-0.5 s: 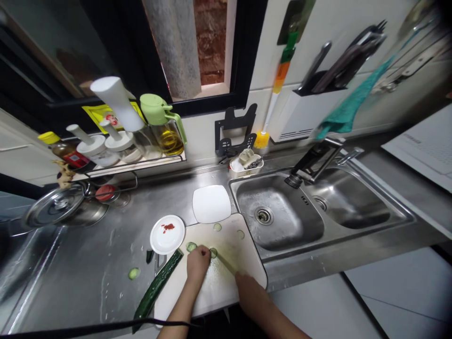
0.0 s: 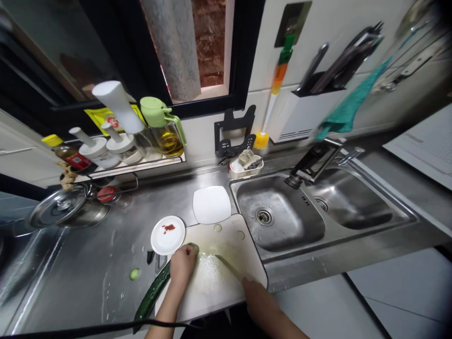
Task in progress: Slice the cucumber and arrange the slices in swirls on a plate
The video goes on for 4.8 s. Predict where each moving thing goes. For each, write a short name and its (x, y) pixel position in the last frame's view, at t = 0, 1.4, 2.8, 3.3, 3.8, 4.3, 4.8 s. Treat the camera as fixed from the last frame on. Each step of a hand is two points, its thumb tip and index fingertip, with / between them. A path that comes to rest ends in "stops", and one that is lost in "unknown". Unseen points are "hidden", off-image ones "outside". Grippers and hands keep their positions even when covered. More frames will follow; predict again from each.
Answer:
black-handled kitchen knife: (232, 269) (240, 267) (232, 261) (230, 260) (235, 270) (233, 268) (246, 239)
thin cucumber slice: (218, 228) (217, 230) (216, 251) (215, 251) (205, 248) (193, 247) (193, 248)
left hand: (193, 248)/(195, 254) (218, 231)/(220, 229) (211, 252)/(213, 255) (211, 251)/(213, 254) (202, 248)/(203, 254) (194, 253)/(196, 251) (198, 269)/(202, 263)
right hand: (256, 295)/(243, 281) (255, 294)/(242, 283) (253, 288)/(241, 278) (249, 288)/(238, 279) (256, 298)/(246, 287) (261, 294)/(247, 283) (260, 271)/(251, 251)

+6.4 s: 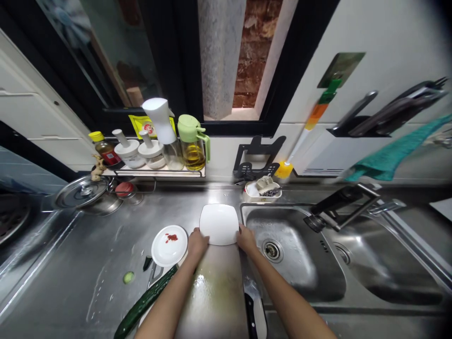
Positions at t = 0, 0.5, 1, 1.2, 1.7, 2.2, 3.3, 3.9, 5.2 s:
white square plate: (219, 225) (220, 237) (221, 276) stops
thin cucumber slice: (190, 268) (190, 268) (190, 268) (190, 268) (190, 268) (191, 268) (211, 275) (217, 275) (219, 251)
left hand: (206, 236)/(200, 230) (205, 253)/(200, 246) (200, 297)/(198, 284) (200, 298)/(198, 284) (187, 277)/(189, 269) (186, 270)/(191, 262) (212, 271)/(210, 273) (218, 268)/(215, 267) (215, 246)/(217, 242)
right hand: (240, 232)/(237, 227) (243, 248)/(240, 242) (244, 293)/(244, 280) (243, 295)/(244, 283) (241, 293)/(243, 283) (242, 294)/(243, 283) (217, 274)/(214, 277) (223, 280)/(220, 282) (227, 256)/(224, 256)

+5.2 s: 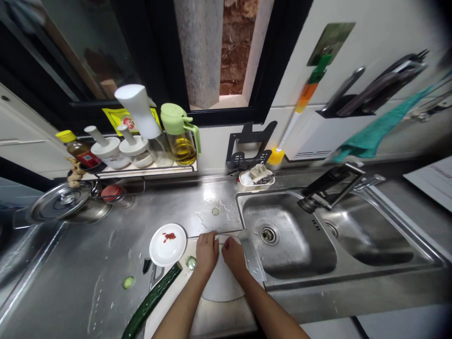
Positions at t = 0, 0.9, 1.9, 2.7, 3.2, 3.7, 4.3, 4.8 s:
thin cucumber slice: hidden hidden hidden (192, 263) (208, 266) (217, 264) (220, 259) (220, 252)
left hand: (215, 239)/(217, 234) (216, 240)/(217, 241) (186, 266)/(187, 258) (187, 265)/(189, 263) (204, 264)/(203, 266) (213, 253)/(216, 262) (219, 261)/(218, 257) (219, 253)/(217, 255)
right hand: (227, 246)/(225, 247) (228, 253)/(220, 243) (237, 279)/(227, 270) (234, 287)/(225, 280) (217, 263)/(213, 257) (221, 262)/(220, 265) (227, 258)/(225, 261) (228, 249)/(225, 251)

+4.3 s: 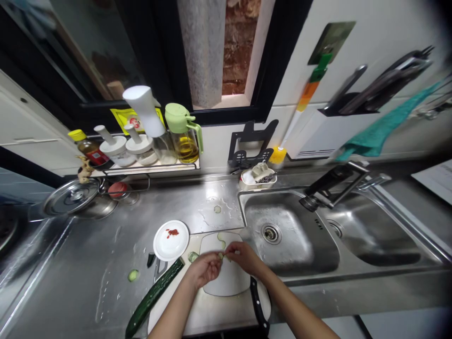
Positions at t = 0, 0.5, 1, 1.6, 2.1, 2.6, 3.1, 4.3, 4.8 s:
thin cucumber slice: (221, 255) (222, 248) (221, 242) stops
thin cucumber slice: hidden hidden hidden hidden hidden hidden (196, 258) (227, 268) (235, 264)
left hand: (220, 257)/(220, 253) (221, 249)/(218, 251) (216, 244)/(217, 241) (216, 244)/(219, 241) (217, 243)/(220, 244) (192, 261)/(195, 254) (192, 261)/(193, 257) (225, 258)/(228, 267) (232, 264)/(230, 263)
right hand: (228, 254)/(226, 257) (229, 245)/(227, 247) (227, 235)/(225, 238) (224, 235)/(225, 237) (227, 237)/(226, 240) (234, 256)/(232, 258) (234, 271)/(231, 274) (231, 267)/(229, 267) (243, 263)/(240, 264)

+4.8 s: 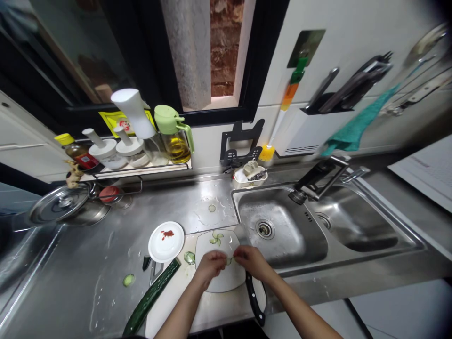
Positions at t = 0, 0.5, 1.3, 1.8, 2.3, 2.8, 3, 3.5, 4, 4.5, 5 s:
thin cucumber slice: hidden hidden hidden hidden hidden hidden hidden (190, 257) (217, 266) (225, 266) (233, 260)
left hand: (228, 259)/(226, 259) (227, 257)/(230, 257) (228, 257)/(231, 259) (227, 255)/(231, 258) (221, 255)/(225, 254) (186, 261)/(186, 256) (186, 259)/(188, 255) (184, 259)/(186, 259) (214, 264)/(213, 263) (224, 256)/(223, 266) (233, 257)/(230, 258)
right hand: (238, 258)/(235, 259) (239, 248)/(238, 252) (245, 265)/(237, 256) (246, 264)/(237, 252) (244, 266)/(240, 255) (235, 279)/(230, 272) (233, 279)/(228, 273) (229, 279)/(224, 276) (222, 263)/(219, 262) (230, 268)/(228, 268) (238, 265)/(237, 266)

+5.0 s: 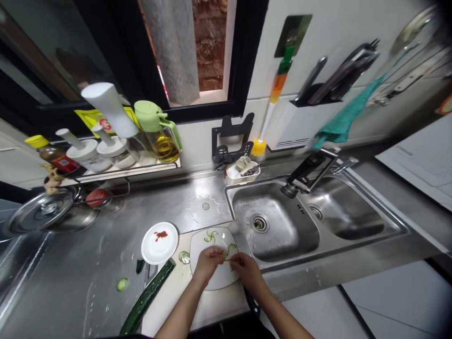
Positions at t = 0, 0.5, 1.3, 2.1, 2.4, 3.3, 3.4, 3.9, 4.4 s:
thin cucumber slice: hidden hidden hidden hidden hidden (185, 256) (185, 256) (203, 264) (211, 263)
left hand: (227, 254)/(224, 255) (223, 247)/(226, 247) (224, 245)/(226, 247) (221, 244)/(225, 245) (191, 253)/(194, 249) (181, 260)/(184, 258) (180, 260)/(184, 260) (196, 266)/(199, 266) (207, 253)/(210, 261)
right hand: (232, 262)/(231, 263) (236, 253)/(231, 254) (234, 252)/(232, 255) (236, 255)/(233, 257) (235, 262)/(232, 263) (225, 274)/(223, 278) (225, 275)/(222, 278) (214, 266)/(208, 258) (217, 263)/(214, 265)

